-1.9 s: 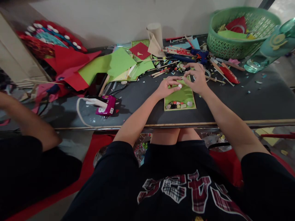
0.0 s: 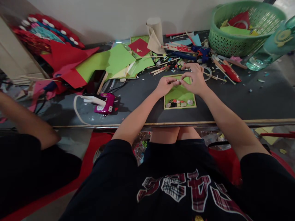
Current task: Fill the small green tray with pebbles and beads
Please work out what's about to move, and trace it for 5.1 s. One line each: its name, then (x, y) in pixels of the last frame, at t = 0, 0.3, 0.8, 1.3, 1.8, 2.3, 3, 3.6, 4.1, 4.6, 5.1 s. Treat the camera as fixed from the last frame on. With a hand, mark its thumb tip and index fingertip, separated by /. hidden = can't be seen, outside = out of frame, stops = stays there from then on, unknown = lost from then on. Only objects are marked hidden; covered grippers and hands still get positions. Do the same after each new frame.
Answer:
right hand: (176, 82)/(182, 83) (176, 81)/(184, 82) (175, 82)/(176, 81) (176, 81)/(177, 79) (177, 82)/(179, 80) (177, 83)/(178, 79) (178, 79)/(180, 76) (179, 80)/(181, 75) (215, 120)/(214, 118) (189, 104)/(188, 103) (189, 106)/(188, 104)

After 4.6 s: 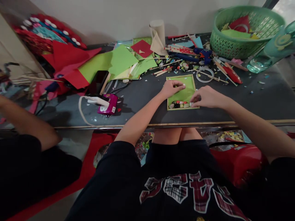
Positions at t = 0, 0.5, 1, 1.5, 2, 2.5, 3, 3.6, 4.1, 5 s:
left hand: (188, 87)/(184, 88) (187, 86)/(184, 87) (187, 86)/(183, 87) (190, 94)/(185, 93) (183, 87)/(184, 88) (181, 89)/(183, 88) (178, 86)/(183, 88) stops
right hand: (192, 106)/(190, 104) (192, 107)/(191, 105) (192, 106)/(191, 104) (185, 93)/(187, 92) (188, 99)/(189, 100) (189, 100)/(190, 101) (189, 99)/(190, 99) (193, 107)/(192, 104) stops

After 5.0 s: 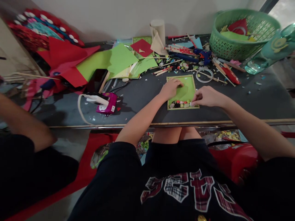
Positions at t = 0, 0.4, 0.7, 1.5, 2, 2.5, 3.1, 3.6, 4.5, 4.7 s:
left hand: (176, 85)/(182, 87) (174, 82)/(180, 83) (171, 77)/(171, 76) (171, 81)/(171, 83) (171, 80)/(172, 82) (170, 76)/(169, 82) (142, 89)/(142, 90) unknown
right hand: (192, 104)/(193, 104) (191, 92)/(194, 92) (194, 88)/(196, 89) (186, 75)/(186, 77) (184, 78)/(183, 76) (181, 80)/(182, 82) (154, 145)/(146, 159) (191, 76)/(185, 76) (197, 78)/(197, 76) (194, 73)/(194, 72)

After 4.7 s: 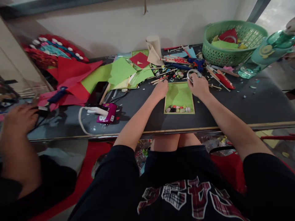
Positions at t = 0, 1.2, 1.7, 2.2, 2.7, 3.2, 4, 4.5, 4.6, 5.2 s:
flat grey pebble: hidden (180, 71) (177, 84) (177, 83) (175, 82) (175, 82) (178, 86) (178, 83) (178, 82) (179, 85)
left hand: (166, 86)/(166, 85) (182, 75)/(181, 70) (180, 87)/(179, 82) (180, 85)/(178, 79) (176, 80)/(177, 78) (178, 83)/(175, 78) (178, 86)/(176, 83) (178, 84)/(179, 79) (177, 84)/(178, 79) (178, 85)/(177, 83)
right hand: (189, 81)/(189, 79) (191, 79)/(190, 78) (180, 81)/(178, 82) (191, 72)/(190, 75) (204, 76)/(202, 79) (204, 77)/(202, 79) (178, 85)/(179, 81) (178, 86)/(176, 79) (178, 89)/(176, 78) (176, 90)/(175, 81)

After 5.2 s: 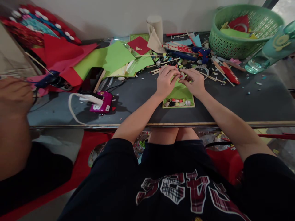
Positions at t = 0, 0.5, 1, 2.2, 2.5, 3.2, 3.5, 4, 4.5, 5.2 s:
right hand: (178, 81)/(177, 72) (181, 78)/(176, 77) (182, 77)/(177, 78) (185, 75)/(182, 83) (185, 74)/(180, 79) (185, 74)/(181, 83) (187, 71)/(181, 77) (185, 73)/(178, 75) (187, 71)/(180, 77) (183, 75)/(181, 83)

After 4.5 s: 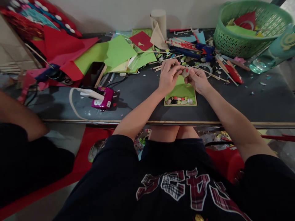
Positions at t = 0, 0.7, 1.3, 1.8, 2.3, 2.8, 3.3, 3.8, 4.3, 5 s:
flat grey pebble: (185, 73) (185, 79) (186, 79) (186, 72) (185, 73) (185, 73) (189, 70) (188, 72) (184, 78) (180, 81)
left hand: (181, 72)/(182, 69) (184, 79)/(182, 77) (185, 80)/(182, 76) (183, 76)/(183, 67) (184, 75)/(181, 73) (183, 74)/(182, 75) (183, 72)/(181, 73) (177, 68)/(176, 68) (181, 72)/(179, 72) (185, 80)/(186, 71)
right hand: (190, 69)/(182, 74) (186, 73)/(183, 81) (186, 72)/(184, 81) (186, 76)/(182, 68) (182, 83)/(182, 68) (180, 80)/(182, 69) (185, 76)/(186, 66) (183, 78)/(185, 69) (181, 84)/(182, 76) (187, 72)/(185, 72)

